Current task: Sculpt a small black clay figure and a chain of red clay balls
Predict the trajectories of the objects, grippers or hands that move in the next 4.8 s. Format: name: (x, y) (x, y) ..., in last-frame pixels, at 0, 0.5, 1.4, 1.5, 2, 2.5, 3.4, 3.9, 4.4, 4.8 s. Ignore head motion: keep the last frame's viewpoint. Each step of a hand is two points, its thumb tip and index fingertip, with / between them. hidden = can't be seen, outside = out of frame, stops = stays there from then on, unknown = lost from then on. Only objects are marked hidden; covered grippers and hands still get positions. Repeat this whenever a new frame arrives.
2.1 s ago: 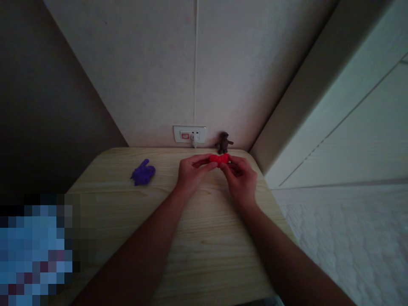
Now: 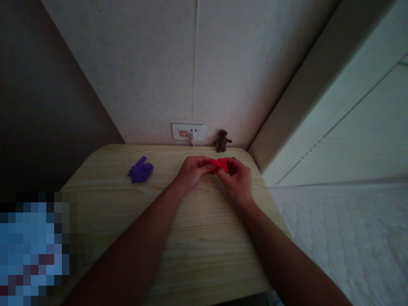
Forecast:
right hand: (216, 167)/(218, 162) (218, 169)/(218, 165) (219, 164)/(220, 159) (218, 162)/(219, 162) (221, 160)/(219, 162) (219, 161)/(218, 161) (223, 159)/(222, 164) (215, 163)/(218, 167) (219, 161)/(216, 166) (217, 163)/(216, 165)

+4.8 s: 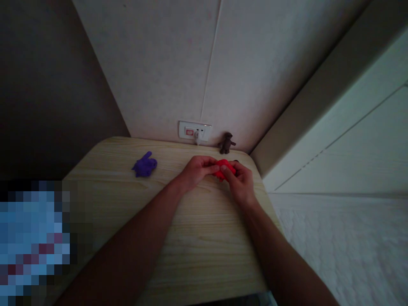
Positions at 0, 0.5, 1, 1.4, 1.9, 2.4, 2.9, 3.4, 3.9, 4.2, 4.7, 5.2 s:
red clay lump: (224, 168) (225, 165) (226, 165) (225, 168) (225, 166) (221, 167) (214, 163) (214, 173) (216, 162) stops
right hand: (221, 164)/(220, 166) (220, 163)/(221, 164) (223, 162)/(223, 165) (225, 160)/(222, 169) (222, 163)/(221, 166) (215, 171)/(217, 172) (216, 170)/(219, 167) (219, 167)/(216, 172) (221, 164)/(221, 163) (221, 165)/(220, 168) (218, 166)/(220, 164) (225, 162)/(223, 171)

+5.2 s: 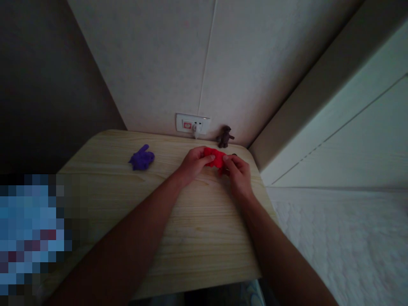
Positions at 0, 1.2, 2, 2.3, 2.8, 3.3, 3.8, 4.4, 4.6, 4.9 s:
left hand: (218, 158)/(214, 159) (225, 160)/(218, 159) (223, 164)/(217, 158) (220, 157)/(214, 156) (221, 156)/(211, 159) (220, 154)/(217, 157) (222, 156)/(211, 163) (224, 159)/(219, 159) (225, 164)/(221, 160) (222, 153)/(219, 153)
right hand: (223, 155)/(221, 165) (225, 154)/(221, 160) (226, 153)/(223, 163) (219, 157)/(218, 159) (215, 161)/(216, 165) (214, 164)/(217, 168) (221, 157)/(219, 164) (231, 150)/(226, 159) (229, 151)/(225, 159) (226, 153)/(226, 147)

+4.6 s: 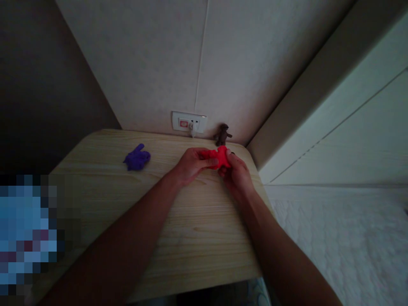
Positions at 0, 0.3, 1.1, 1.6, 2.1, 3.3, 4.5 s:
left hand: (221, 162)/(217, 158) (218, 151)/(216, 152) (221, 160)/(217, 156) (221, 159)/(216, 149) (216, 154)/(209, 149) (214, 161)/(217, 161) (214, 155)/(209, 168)
right hand: (225, 149)/(222, 157) (223, 151)/(223, 145) (201, 173)/(210, 178) (205, 169)/(208, 168) (210, 162)/(210, 158) (215, 156)/(216, 154) (207, 165)/(213, 160)

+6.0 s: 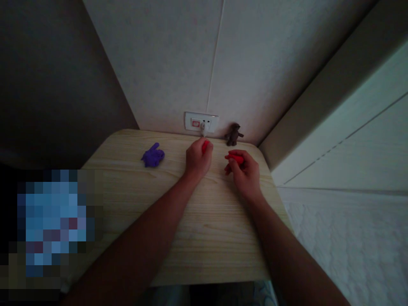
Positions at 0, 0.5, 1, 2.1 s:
red clay lump: (206, 146) (210, 155) hidden (200, 157)
left hand: (209, 143)/(211, 150) (213, 152)/(214, 159) (211, 148)/(213, 151) (234, 137)/(239, 138)
right hand: (230, 157)/(230, 154) (233, 151)/(241, 171) (239, 147)/(223, 158) (248, 147)/(246, 142)

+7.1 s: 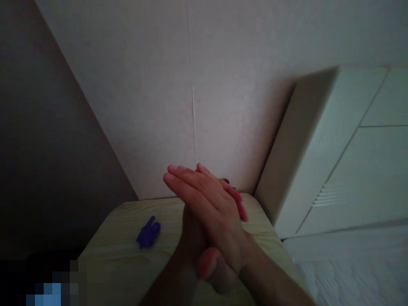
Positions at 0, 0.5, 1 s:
right hand: (175, 286)/(159, 180) (135, 277)/(149, 174) (213, 208)/(188, 165)

